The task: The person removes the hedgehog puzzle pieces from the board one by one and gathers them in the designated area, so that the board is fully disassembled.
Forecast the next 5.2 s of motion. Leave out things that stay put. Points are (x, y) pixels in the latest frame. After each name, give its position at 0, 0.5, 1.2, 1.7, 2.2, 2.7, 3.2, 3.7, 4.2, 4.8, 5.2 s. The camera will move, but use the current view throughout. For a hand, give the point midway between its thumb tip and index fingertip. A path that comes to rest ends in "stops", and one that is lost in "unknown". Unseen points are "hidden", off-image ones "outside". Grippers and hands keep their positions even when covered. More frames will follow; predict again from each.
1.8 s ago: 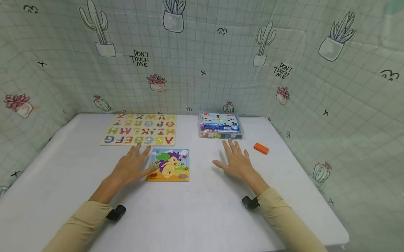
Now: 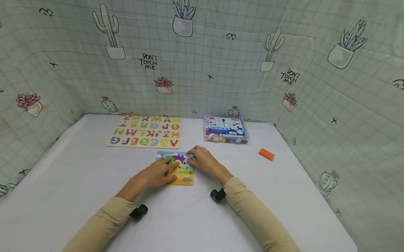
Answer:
jigsaw piece with sky and pink butterfly: (186, 157) (186, 157) (187, 158) (187, 157) (187, 157) (187, 158) (187, 158) (189, 157) (205, 158) (227, 160) (233, 160)
left hand: (180, 170) (181, 171) (185, 172) (187, 173) stops
right hand: (189, 157) (188, 157) (189, 156) (189, 157) (189, 157) (189, 157) (189, 157) (195, 157) (210, 157) (231, 160) (237, 160)

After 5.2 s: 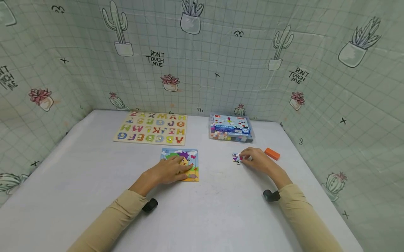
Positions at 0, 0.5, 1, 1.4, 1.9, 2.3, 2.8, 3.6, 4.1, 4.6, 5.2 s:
left hand: (191, 170) (190, 169) (185, 164) (180, 164) (179, 165) stops
right hand: (242, 158) (242, 159) (240, 158) (228, 157) (209, 154) (194, 153) (184, 155) stops

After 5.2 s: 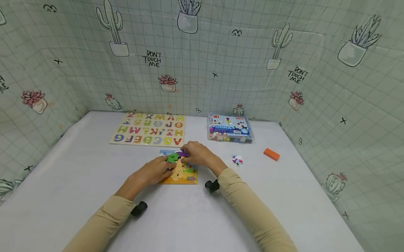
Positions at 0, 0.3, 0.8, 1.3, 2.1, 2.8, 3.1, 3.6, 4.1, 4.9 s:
jigsaw piece with purple spikes and green leaf: (179, 155) (185, 155) (204, 157) (221, 159) stops
left hand: (176, 169) (176, 169) (176, 169) (176, 169) (176, 169) (180, 170) (187, 172) (187, 175) stops
right hand: (183, 155) (189, 155) (208, 156) (224, 158) (226, 158) (217, 156) (203, 155) (183, 156) (171, 157) (171, 155)

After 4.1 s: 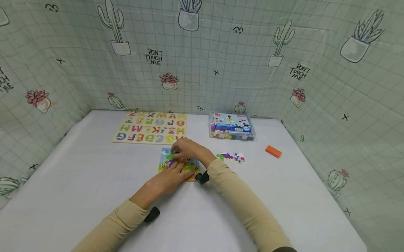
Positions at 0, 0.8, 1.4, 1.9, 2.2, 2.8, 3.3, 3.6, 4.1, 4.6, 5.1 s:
jigsaw piece with blue sky and green leaf: (168, 153) (169, 154) (169, 153) (174, 152) (190, 152) (208, 155) stops
right hand: (174, 154) (173, 153) (172, 154) (180, 150) (193, 151) (211, 154) (214, 155) (213, 154) (205, 158) (196, 160) (191, 162)

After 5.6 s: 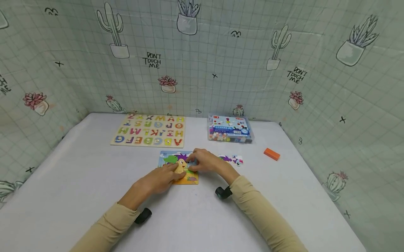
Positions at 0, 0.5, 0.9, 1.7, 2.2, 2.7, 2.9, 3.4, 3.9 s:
jigsaw piece with hedgehog nose and flower: (190, 167) (191, 166) (190, 166) (190, 165) (202, 161) (227, 165) (234, 167) (240, 172) (239, 172)
right hand: (189, 165) (189, 164) (189, 165) (189, 165) (203, 160) (230, 164) (238, 168) (242, 172) (242, 172)

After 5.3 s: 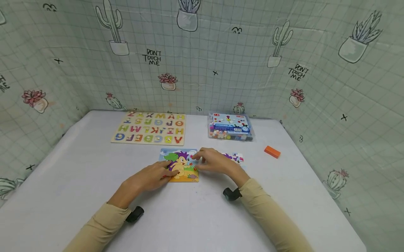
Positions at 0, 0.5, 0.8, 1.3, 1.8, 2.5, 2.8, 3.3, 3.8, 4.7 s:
jigsaw piece with tan hedgehog body: (179, 165) (179, 165) (179, 165) (178, 165) (178, 165) (178, 165) (178, 163) (180, 162) (194, 159) (224, 170)
right hand: (196, 162) (183, 161) (180, 161) (179, 163) (179, 163) (178, 163) (178, 163) (180, 163) (197, 157) (226, 167)

